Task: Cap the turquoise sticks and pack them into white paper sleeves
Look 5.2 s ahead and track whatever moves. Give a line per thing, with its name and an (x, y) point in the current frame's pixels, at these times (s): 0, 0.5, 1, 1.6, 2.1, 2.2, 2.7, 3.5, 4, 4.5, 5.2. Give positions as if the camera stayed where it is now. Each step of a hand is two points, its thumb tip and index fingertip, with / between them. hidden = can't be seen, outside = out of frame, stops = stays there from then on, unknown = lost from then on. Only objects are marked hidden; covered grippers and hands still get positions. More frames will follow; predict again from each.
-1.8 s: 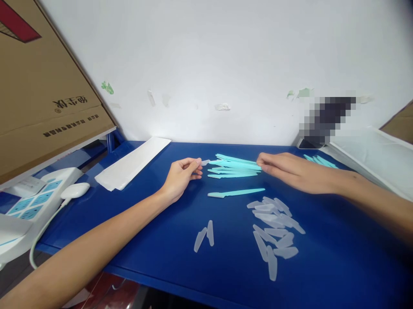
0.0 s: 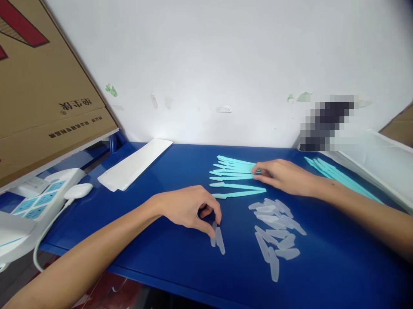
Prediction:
turquoise stick: (235, 178) (239, 176) (248, 178) (254, 176) (247, 169) (244, 167) (240, 171) (237, 173) (243, 182) (242, 189) (242, 189)
translucent plastic cap: (214, 234) (219, 225) hidden hidden hidden hidden hidden hidden hidden (205, 165) (205, 168)
translucent plastic cap: (220, 240) (228, 240) (228, 240) (230, 235) (216, 186) (212, 175) (208, 173) (209, 174) (222, 188) (219, 191) (219, 191)
left hand: (221, 244)/(221, 230) (227, 249)/(225, 230) (232, 219)/(231, 223) (234, 245)/(225, 236) (222, 187)/(216, 190) (217, 176)/(213, 180) (213, 175)/(207, 172) (216, 177)/(203, 170) (207, 169)/(211, 168) (204, 161)/(203, 160) (206, 161)/(202, 165)
right hand: (254, 177)/(255, 178) (258, 185)/(268, 186) (270, 185)/(281, 187) (277, 188)/(290, 186) (271, 184)/(281, 183) (267, 181)/(274, 181) (263, 175)/(270, 178) (259, 177)/(266, 181) (262, 177)/(265, 181) (260, 182)/(263, 184) (257, 178)/(261, 179)

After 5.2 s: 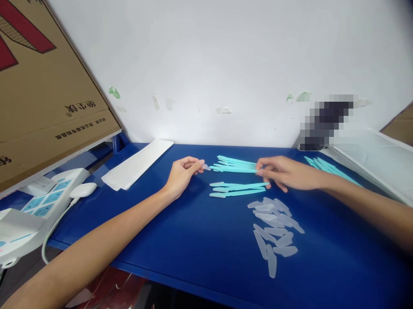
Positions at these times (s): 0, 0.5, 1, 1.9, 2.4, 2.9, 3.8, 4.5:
turquoise stick: (235, 170) (235, 170) (232, 176) (238, 183) (238, 183) hidden hidden hidden
turquoise stick: hidden hidden hidden (236, 171) (236, 170) (238, 175) (239, 175) (242, 177)
translucent plastic cap: (205, 167) (206, 166) (212, 174) (213, 181) hidden hidden hidden hidden
translucent plastic cap: hidden hidden hidden hidden hidden hidden (220, 165) (211, 166)
left hand: (206, 161)/(202, 165) (205, 160)/(202, 165) (214, 171)/(208, 174) (213, 170)/(213, 173) (233, 200)/(237, 197) (266, 220)/(262, 207) (218, 169)/(218, 168) (210, 167)/(210, 168)
right hand: (256, 177)/(260, 178) (255, 178)/(261, 179) (250, 182)/(256, 185) (255, 171)/(267, 173) (255, 173)/(257, 174) (256, 174)/(258, 174) (255, 173)/(253, 170) (262, 163)/(265, 167)

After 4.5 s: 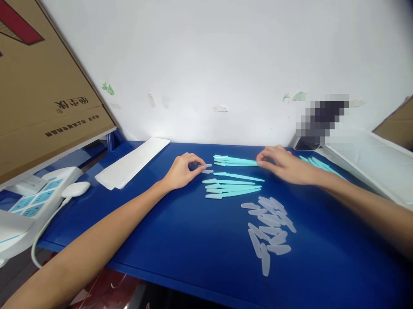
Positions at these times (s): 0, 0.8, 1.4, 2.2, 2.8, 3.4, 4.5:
turquoise stick: (239, 177) (239, 177) (239, 177) (236, 172) (236, 173) (236, 173) (232, 182)
turquoise stick: (237, 164) (233, 164) (236, 183) (233, 183) (233, 183) (233, 183) hidden
translucent plastic cap: (207, 166) (208, 164) (211, 182) (209, 181) (209, 181) (209, 181) hidden
left hand: (206, 167)/(206, 168) (207, 165)/(208, 164) (214, 184)/(216, 181) (208, 170)/(208, 173) (210, 169)/(209, 168) (210, 167)/(208, 168) (252, 244)/(264, 225)
right hand: (257, 162)/(260, 167) (255, 162)/(256, 165) (259, 186)/(263, 183) (255, 175)/(266, 179) (255, 176)/(266, 181) (256, 176)/(266, 181) (255, 166)/(253, 165)

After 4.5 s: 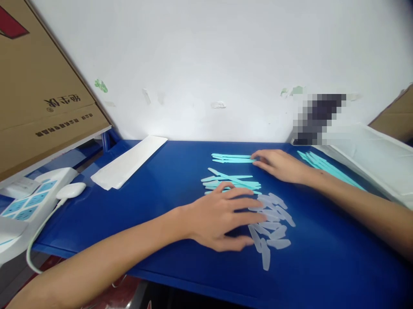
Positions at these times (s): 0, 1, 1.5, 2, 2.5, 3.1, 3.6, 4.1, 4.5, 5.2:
turquoise stick: (232, 160) (242, 167) (236, 169) (240, 168) (237, 164) (230, 170) (230, 169) (230, 174) stops
translucent plastic cap: hidden (249, 226) (207, 158) (208, 164) (207, 166) (208, 167) (209, 166) (209, 173) stops
translucent plastic cap: hidden (238, 217) (202, 161) hidden hidden hidden hidden (203, 164) stops
left hand: (252, 240)/(264, 221) (247, 228)/(245, 222) (208, 160)/(208, 158) (207, 164)/(210, 164) (206, 165)/(209, 166) (205, 165)/(208, 165) stops
right hand: (253, 162)/(252, 161) (262, 175)/(267, 176) (258, 172)/(261, 175) (262, 174)/(268, 176) (260, 177)/(270, 178) (252, 169)/(255, 171) (252, 171)/(259, 175) (256, 170)/(260, 175) (259, 168)/(251, 166) (266, 165)/(257, 166)

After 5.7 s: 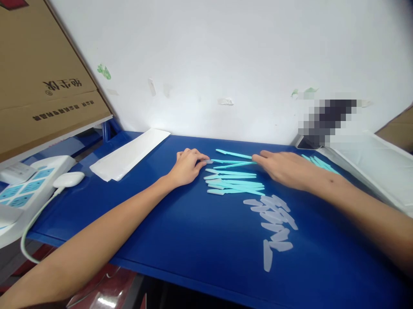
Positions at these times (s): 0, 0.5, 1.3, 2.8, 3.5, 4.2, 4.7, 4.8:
turquoise stick: (232, 161) (233, 163) (234, 164) (232, 164) (231, 164) (229, 152) (226, 158) (228, 159)
translucent plastic cap: (209, 161) (211, 163) (212, 164) (212, 164) (210, 164) (210, 150) (209, 156) (211, 157)
left hand: (206, 160)/(210, 161) (207, 162)/(213, 163) (209, 163)/(214, 163) (209, 164)/(213, 163) (208, 164)/(210, 165) (205, 148)/(205, 159) (204, 147)/(199, 163) (208, 151)/(202, 165)
right hand: (268, 166)/(258, 166) (262, 164)/(262, 169) (257, 165)/(259, 168) (252, 166)/(251, 161) (252, 165)/(257, 173) (254, 157)/(252, 166) (253, 164)/(242, 162) (254, 164)/(244, 163)

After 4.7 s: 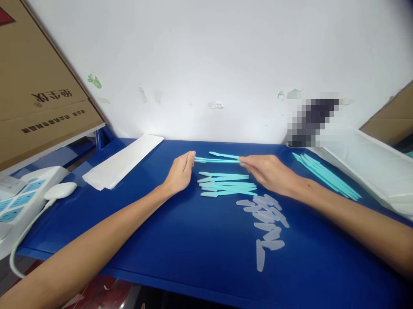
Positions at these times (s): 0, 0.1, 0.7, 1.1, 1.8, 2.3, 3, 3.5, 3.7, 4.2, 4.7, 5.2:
turquoise stick: (217, 160) (219, 161) (228, 169) (228, 169) (228, 169) (228, 169) (228, 169) (228, 169) hidden hidden hidden hidden
translucent plastic cap: (199, 160) (202, 161) (208, 166) (208, 166) (208, 166) (208, 166) (208, 166) (208, 166) hidden hidden hidden hidden
translucent plastic cap: (244, 203) (244, 203) (244, 203) (244, 203) (242, 209) (242, 210) (240, 214) (237, 208) (224, 191) (201, 159) (203, 160) (201, 154)
left hand: (195, 151)/(192, 167) (200, 155)/(194, 168) (207, 163)/(205, 168) (248, 223)/(254, 210) (240, 213)/(242, 213) (237, 212)/(244, 209) (233, 212)/(240, 210) (233, 206)/(232, 204) (225, 188)/(226, 189) (201, 159)/(203, 159) (201, 161)/(206, 159) (201, 158)/(204, 155)
right hand: (243, 165)/(234, 164) (245, 165)/(236, 165) (250, 158)/(247, 155) (249, 160)/(246, 161) (252, 157)/(253, 160) (250, 159)/(247, 161) (251, 159)/(248, 161) (252, 159)/(250, 160) (254, 156)/(251, 157) (255, 158)/(250, 158) (254, 162)/(246, 160) (257, 160)/(249, 158)

